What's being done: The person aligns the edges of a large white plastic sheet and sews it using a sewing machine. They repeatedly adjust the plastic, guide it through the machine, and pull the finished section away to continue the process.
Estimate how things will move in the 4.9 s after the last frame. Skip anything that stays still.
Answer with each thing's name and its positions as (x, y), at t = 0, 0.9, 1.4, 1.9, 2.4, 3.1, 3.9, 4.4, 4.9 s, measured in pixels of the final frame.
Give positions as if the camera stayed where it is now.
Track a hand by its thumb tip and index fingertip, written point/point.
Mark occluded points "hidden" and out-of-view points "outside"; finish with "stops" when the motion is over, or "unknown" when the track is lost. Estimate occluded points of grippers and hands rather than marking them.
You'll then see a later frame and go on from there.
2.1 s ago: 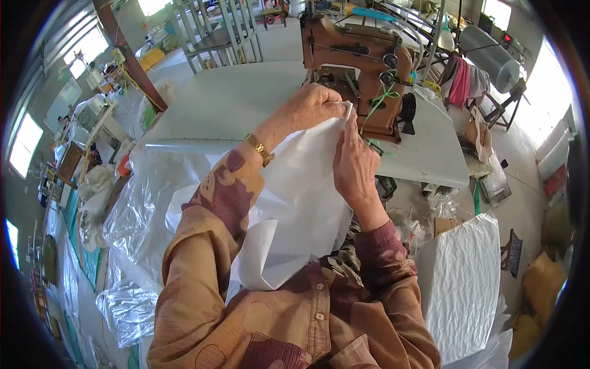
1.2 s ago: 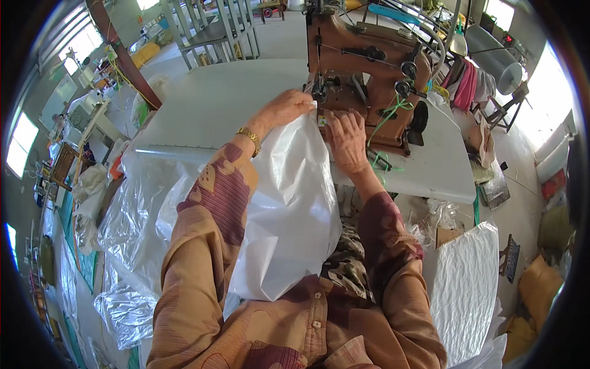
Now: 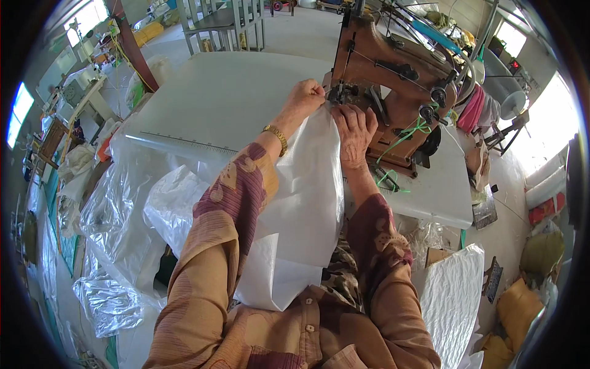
large white plastic sheet: (297, 208) (297, 206) (298, 208) (283, 210) (247, 218) (228, 226) (229, 253) (229, 261) (217, 259)
left hand: (321, 98)/(319, 96) (323, 94)/(323, 93) (322, 91)/(323, 89) (332, 143)/(326, 106) (199, 290)/(204, 278) (267, 250)/(261, 240) (231, 219)/(228, 216) (243, 231)/(235, 228) (242, 233)/(243, 238)
right hand: (336, 121)/(335, 109) (338, 123)/(334, 112) (339, 119)/(336, 107) (339, 119)/(337, 105) (329, 121)/(332, 103) (314, 233)/(312, 227) (273, 261)/(266, 263) (279, 272)/(279, 282) (232, 284)/(217, 285)

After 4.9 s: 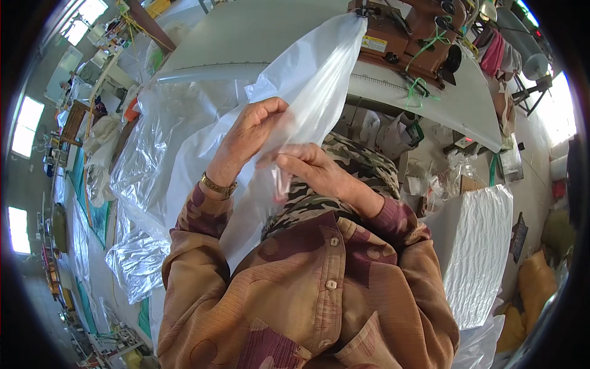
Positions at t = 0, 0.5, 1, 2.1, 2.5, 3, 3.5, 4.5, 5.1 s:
large white plastic sheet: (263, 138) (266, 134) (278, 117) (272, 117) (281, 117) (249, 51) (230, 83) (251, 119) (245, 118)
left hand: (289, 113)/(289, 121) (282, 107)/(275, 115) (277, 113)/(276, 109) (306, 136)/(306, 135) (290, 129)/(286, 130) (289, 56)/(286, 51) (268, 127)/(274, 117) (306, 144)/(309, 133) (312, 131)/(308, 124)
right hand: (280, 156)/(261, 168) (277, 146)/(273, 158) (277, 126)/(276, 115) (299, 169)/(311, 173) (292, 164)/(299, 155) (233, 83)/(236, 74) (300, 107)/(307, 92) (327, 99)/(323, 94) (329, 107)/(327, 97)

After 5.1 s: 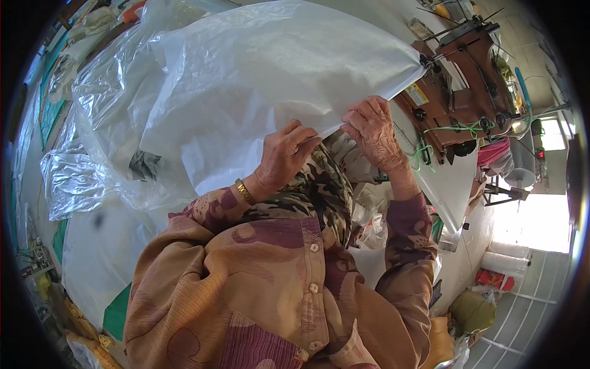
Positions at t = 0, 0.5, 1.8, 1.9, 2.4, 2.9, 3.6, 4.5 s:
large white plastic sheet: (258, 92) (267, 80) (313, 69) (322, 64) (337, 58) (301, 62) (287, 82) (296, 72)
left hand: (316, 142)/(316, 133) (307, 136)/(315, 126) (337, 145)/(345, 141) (344, 131)/(353, 130) (393, 89)/(397, 88) (347, 74)/(352, 56) (322, 43)/(329, 31) (318, 42)/(325, 32)
right hand: (345, 128)/(349, 118) (366, 106)/(373, 99) (389, 87)/(400, 96) (390, 87)/(400, 96) (402, 90)/(401, 95) (399, 91)/(397, 95) (263, 129)/(260, 116) (284, 115)/(285, 114)

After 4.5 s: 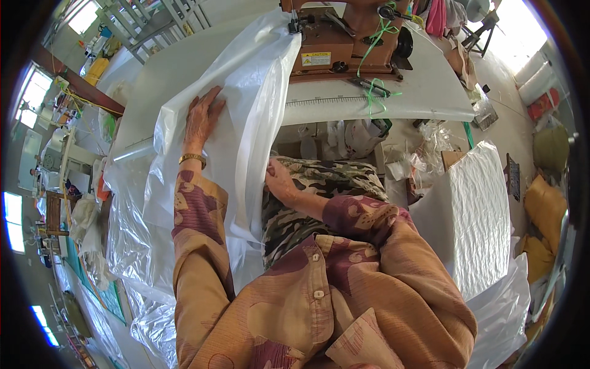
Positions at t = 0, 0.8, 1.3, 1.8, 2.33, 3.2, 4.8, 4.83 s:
large white plastic sheet: (230, 138) (235, 141) (266, 153) (253, 157) (253, 175) (259, 174) (225, 161) (218, 160)
left hand: (222, 102)/(219, 89) (221, 103)/(216, 90) (220, 117)/(206, 96) (238, 189)/(234, 179) (228, 187)/(219, 190) (278, 204)/(275, 209) (220, 198)/(217, 198) (226, 198)/(222, 198)
right hand: (257, 170)/(260, 167) (285, 187)/(287, 198) (368, 153)/(373, 150) (271, 151)/(276, 150) (276, 223)/(280, 227) (272, 248)/(279, 242) (227, 166)/(225, 146) (216, 172)/(210, 154)

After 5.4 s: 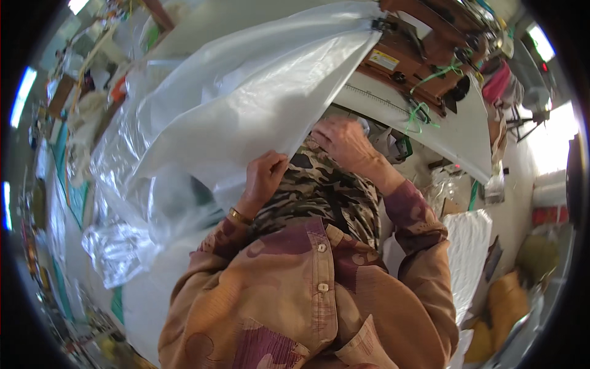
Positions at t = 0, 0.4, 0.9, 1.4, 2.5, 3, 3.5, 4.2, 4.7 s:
large white plastic sheet: (249, 111) (249, 120) (242, 118) (239, 116) (280, 83) (289, 59) (282, 62) (273, 93) (294, 116)
left hand: (286, 161)/(284, 160) (292, 163)/(294, 154) (297, 156)/(296, 150) (288, 156)/(291, 144) (322, 150)/(328, 148) (350, 86)/(349, 85) (365, 59)/(366, 47) (282, 57)/(280, 47) (276, 59)/(275, 47)
right hand: (317, 142)/(316, 137) (311, 146)/(305, 140) (315, 141)/(311, 136) (339, 94)/(339, 87) (357, 72)/(363, 64) (364, 71)/(364, 56) (376, 65)/(378, 44) (300, 134)/(310, 137) (352, 168)/(341, 175)

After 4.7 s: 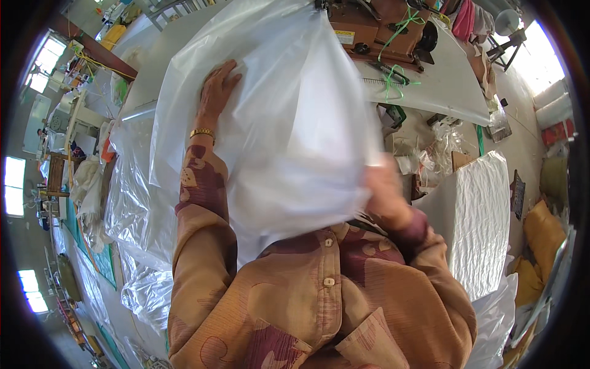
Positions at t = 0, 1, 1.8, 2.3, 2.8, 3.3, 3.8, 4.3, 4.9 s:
large white plastic sheet: (272, 125) (269, 124) (266, 130) (268, 129) (260, 129) (273, 112) (279, 116) (261, 107) (261, 105)
left hand: (238, 75)/(233, 63) (252, 107)/(266, 88) (278, 97)/(269, 94) (284, 96)/(270, 97) (292, 105)/(283, 107) (287, 106)/(290, 110) (296, 105)/(293, 112) (299, 110)/(300, 116) (262, 89)/(256, 97)
right hand: (342, 159)/(335, 168) (302, 162)/(296, 149) (281, 154)/(282, 147) (284, 126)/(283, 132) (296, 130)/(295, 136) (283, 136)/(286, 133) (354, 132)/(362, 124) (295, 159)/(302, 159) (292, 119)/(300, 107)

